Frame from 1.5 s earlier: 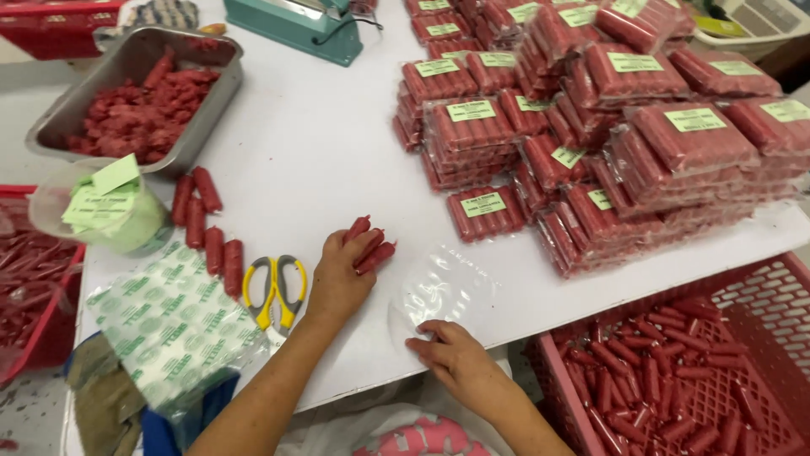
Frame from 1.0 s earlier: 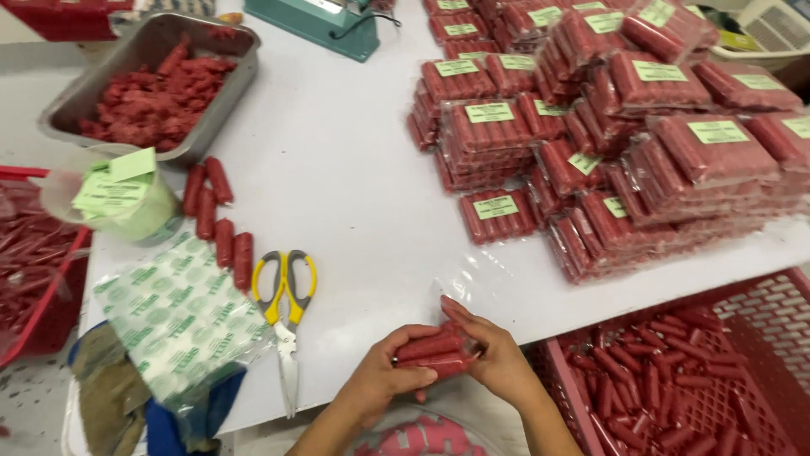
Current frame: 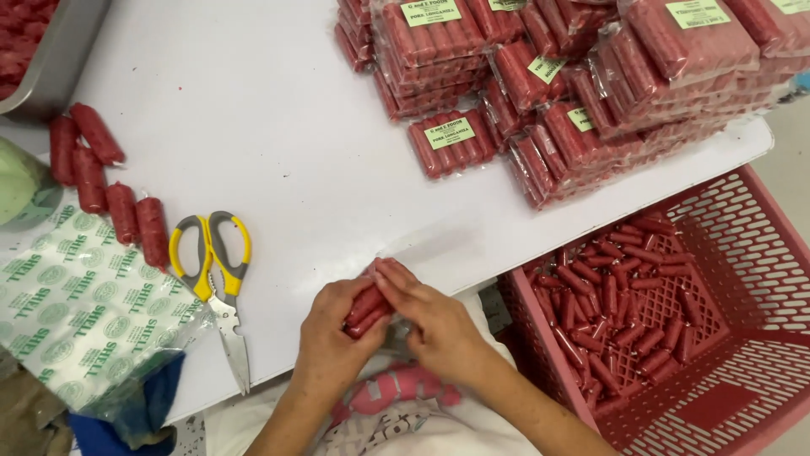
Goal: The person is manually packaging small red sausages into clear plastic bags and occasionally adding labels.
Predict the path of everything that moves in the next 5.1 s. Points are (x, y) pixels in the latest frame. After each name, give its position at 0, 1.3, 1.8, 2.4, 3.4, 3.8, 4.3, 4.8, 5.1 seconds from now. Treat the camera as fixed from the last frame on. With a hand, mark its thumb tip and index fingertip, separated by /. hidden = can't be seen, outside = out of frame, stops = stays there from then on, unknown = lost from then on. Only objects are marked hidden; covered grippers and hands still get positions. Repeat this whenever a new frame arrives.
bunch of red sausages: (370, 304) (361, 266) (342, 276) (340, 283) (324, 273) (309, 251) (337, 274) (337, 278) (358, 268)
clear plastic bag: (408, 260) (347, 275) (331, 276) (327, 286) (319, 277) (310, 259) (328, 277) (314, 290) (331, 281)
left hand: (382, 324)/(372, 278) (366, 305)/(352, 239) (312, 285)/(316, 276) (331, 303)/(317, 292) (332, 322)/(327, 281) (317, 316)/(313, 276) (322, 316)/(339, 286) (300, 330)/(330, 296) (147, 236)/(148, 226)
right hand: (424, 328)/(375, 275) (398, 245)/(390, 218) (368, 275)/(351, 257) (367, 277)/(369, 246) (354, 281)/(341, 240) (355, 259)/(338, 243) (352, 254)/(337, 234) (354, 261)/(331, 238) (375, 263)/(359, 232)

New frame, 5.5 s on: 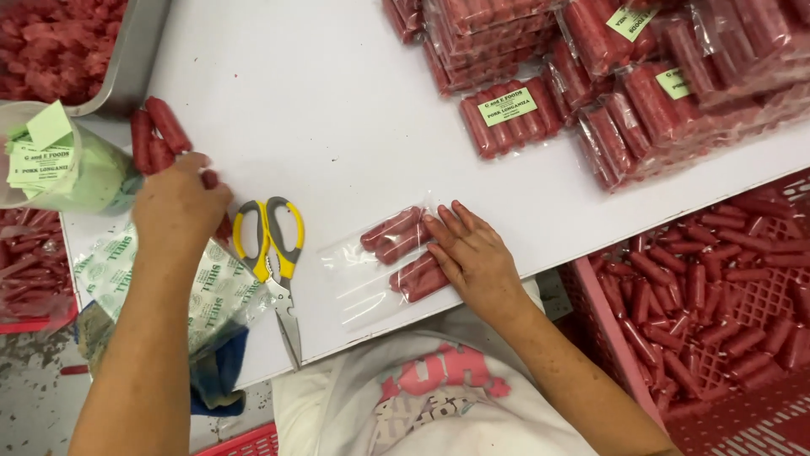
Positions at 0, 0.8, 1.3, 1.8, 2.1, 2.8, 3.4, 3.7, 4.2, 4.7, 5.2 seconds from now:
bunch of red sausages: (409, 253) (409, 253) (416, 250) (444, 229) (442, 231) (438, 239) (428, 226) (422, 223) (437, 220) (442, 221) (448, 220)
clear plastic bag: (386, 263) (390, 268) (399, 261) (433, 246) (433, 248) (436, 253) (427, 248) (422, 245) (434, 239) (440, 240) (445, 239)
red sausage: (216, 205) (369, 289) (397, 273) (443, 231) (442, 231) (436, 234) (429, 223) (422, 220) (438, 215) (443, 215) (448, 218)
left hand: (215, 188)/(211, 176) (374, 302)/(368, 282) (367, 306)/(365, 297) (373, 329)/(364, 301) (289, 441)/(326, 390) (411, 318)/(404, 323) (396, 306)/(392, 277) (402, 303)/(413, 255) (449, 251)/(442, 237) (472, 260)/(452, 248) (414, 250)/(430, 243)
right hand: (433, 247)/(428, 220) (429, 251)/(416, 225) (446, 205)/(417, 172) (506, 195)/(495, 148) (428, 317)/(430, 244) (414, 280)/(403, 269) (439, 273)/(418, 242) (453, 291)/(425, 247) (460, 305)/(459, 302) (474, 302)/(470, 301) (465, 315)/(462, 315)

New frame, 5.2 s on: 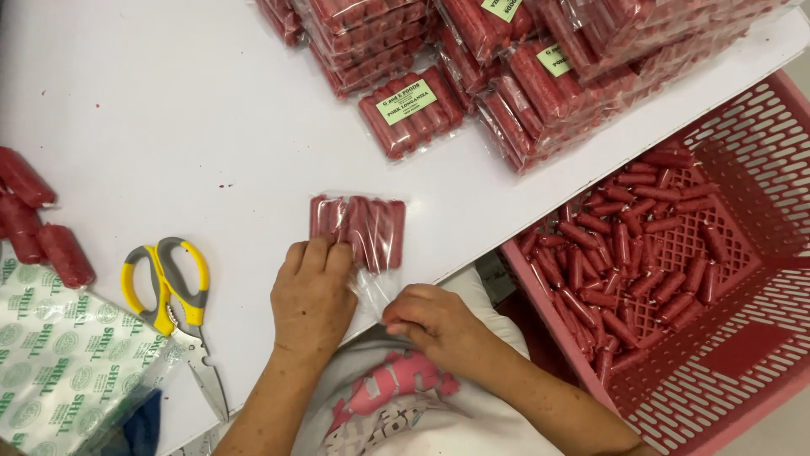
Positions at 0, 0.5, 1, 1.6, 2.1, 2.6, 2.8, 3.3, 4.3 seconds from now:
bunch of red sausages: (358, 231) (348, 256) (348, 278) (355, 269) (361, 269) (355, 263) (343, 274) (342, 266) (342, 250)
clear plastic bag: (359, 251) (326, 276) (325, 284) (331, 272) (334, 275) (327, 278) (311, 287) (310, 278) (306, 264)
green paper label: hidden hidden hidden hidden hidden hidden hidden outside (324, 305)
left hand: (328, 268)/(343, 258) (275, 331)/(231, 289) (349, 311)/(275, 249) (289, 264)/(255, 218) (310, 299)/(265, 241) (321, 335)/(249, 256) (241, 334)/(185, 263) outside (304, 359)/(277, 323)
right hand: (390, 327)/(387, 328) (356, 263)/(344, 214) (342, 326)/(328, 244) (342, 344)/(328, 237) (341, 327)/(333, 233) (335, 324)/(303, 283) (328, 320)/(295, 282) (330, 318)/(299, 269) (330, 308)/(332, 238)

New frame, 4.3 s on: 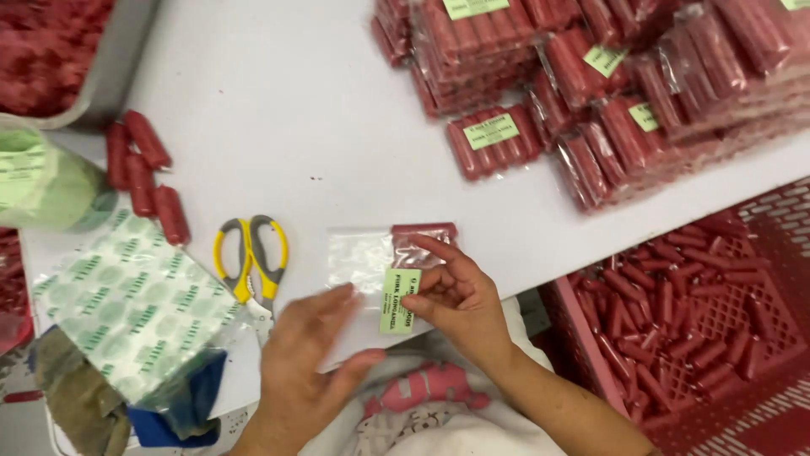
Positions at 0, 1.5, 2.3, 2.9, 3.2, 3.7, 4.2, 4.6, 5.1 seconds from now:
bunch of red sausages: (424, 253) (432, 267) (428, 267) (423, 265) (413, 268) (433, 252) (430, 267) (437, 289) (433, 268)
clear plastic bag: (390, 260) (411, 272) (408, 273) (401, 271) (396, 275) (414, 260) (403, 280) (433, 288) (433, 268)
green paper label: (400, 300) (389, 271) (389, 277) (386, 278) (397, 287) (430, 256) (424, 273) hidden hidden
left hand: (384, 345)/(369, 306) (383, 274)/(376, 278) (379, 277)/(373, 281) (357, 290)/(358, 285) (384, 288)/(379, 302) (384, 265)/(391, 276) (365, 329)/(362, 328) (374, 309)/(381, 299) (425, 317)/(454, 287)
right hand: (406, 304)/(416, 240) (443, 323)/(428, 225) (440, 325)/(424, 226) (363, 387)/(346, 306) (412, 307)/(404, 241) (435, 285)/(427, 221) (360, 251)/(361, 253) (478, 273)/(463, 274) (474, 257)/(478, 220)

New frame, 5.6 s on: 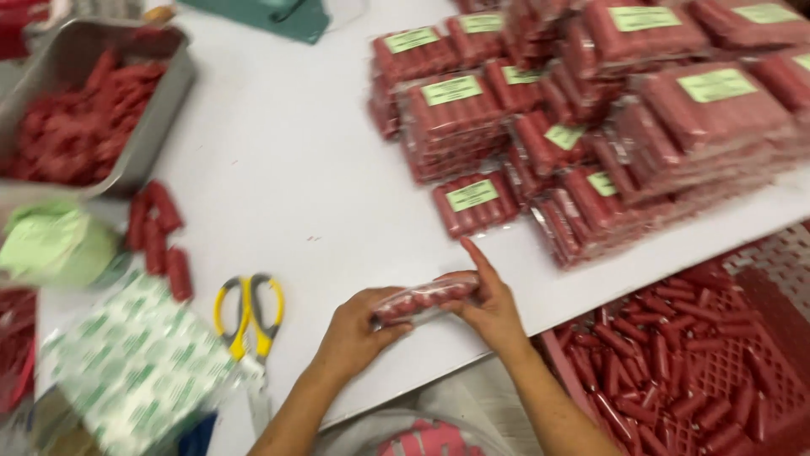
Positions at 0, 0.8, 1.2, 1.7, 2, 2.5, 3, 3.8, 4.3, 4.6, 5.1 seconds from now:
bunch of red sausages: (424, 300) (486, 190) (475, 198) stops
clear plastic bag: (424, 300) (486, 192) (476, 200) stops
clear plastic bag: hidden hidden hidden hidden hidden (374, 319) (409, 286) (422, 294) (419, 280) (416, 279) (423, 283)
red sausage: (165, 205) (165, 205) (165, 205) (165, 205) (165, 205) (165, 205) (165, 205) (325, 235) (334, 230) (374, 289) (375, 294)
red sausage: (138, 220) (138, 220) (138, 220) (138, 220) (138, 220) (138, 220) (138, 220) (308, 224) (288, 220) (288, 220) (334, 246)
left hand: (410, 329)/(403, 296) (469, 209)/(447, 233) (150, 330)/(155, 313) (173, 383)/(169, 387) (162, 361)/(159, 367) (349, 368)/(351, 369) (262, 222)/(235, 205) (310, 217)/(308, 195) (334, 254)/(336, 218) (365, 274)/(362, 259) (343, 255)/(322, 210)
right hand: (442, 305)/(468, 238) (516, 392)/(508, 362) (432, 397)/(414, 377) (312, 436)/(275, 436) (171, 416)/(157, 410) (413, 279)/(399, 241) (410, 330)/(417, 276) (414, 351)/(416, 326) (414, 351)/(416, 331) (419, 336)/(416, 333) (420, 336)/(419, 331)

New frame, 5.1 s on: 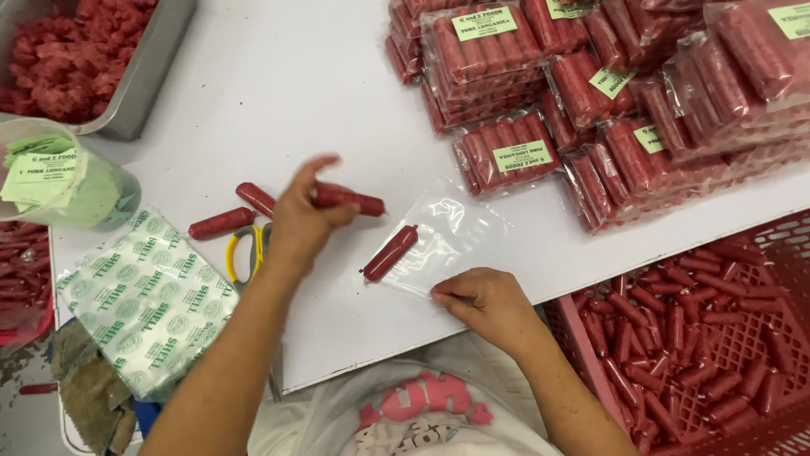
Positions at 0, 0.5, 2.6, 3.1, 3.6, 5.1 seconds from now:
clear plastic bag: (443, 243) (439, 242) (488, 232) (488, 232) (488, 232) hidden
red sausage: (390, 252) (392, 253) hidden hidden hidden (349, 259)
red sausage: (348, 200) (377, 241) hidden hidden hidden (331, 244)
handful of red sausages: hidden hidden hidden (615, 381) (602, 384) (358, 198)
left hand: (357, 210)/(335, 160) (395, 268)/(382, 223) unknown
right hand: (437, 298)/(435, 293) (417, 310)/(421, 296) (648, 360)/(710, 338) (591, 368)/(614, 341) (580, 386)/(578, 369) (334, 190)/(323, 151)

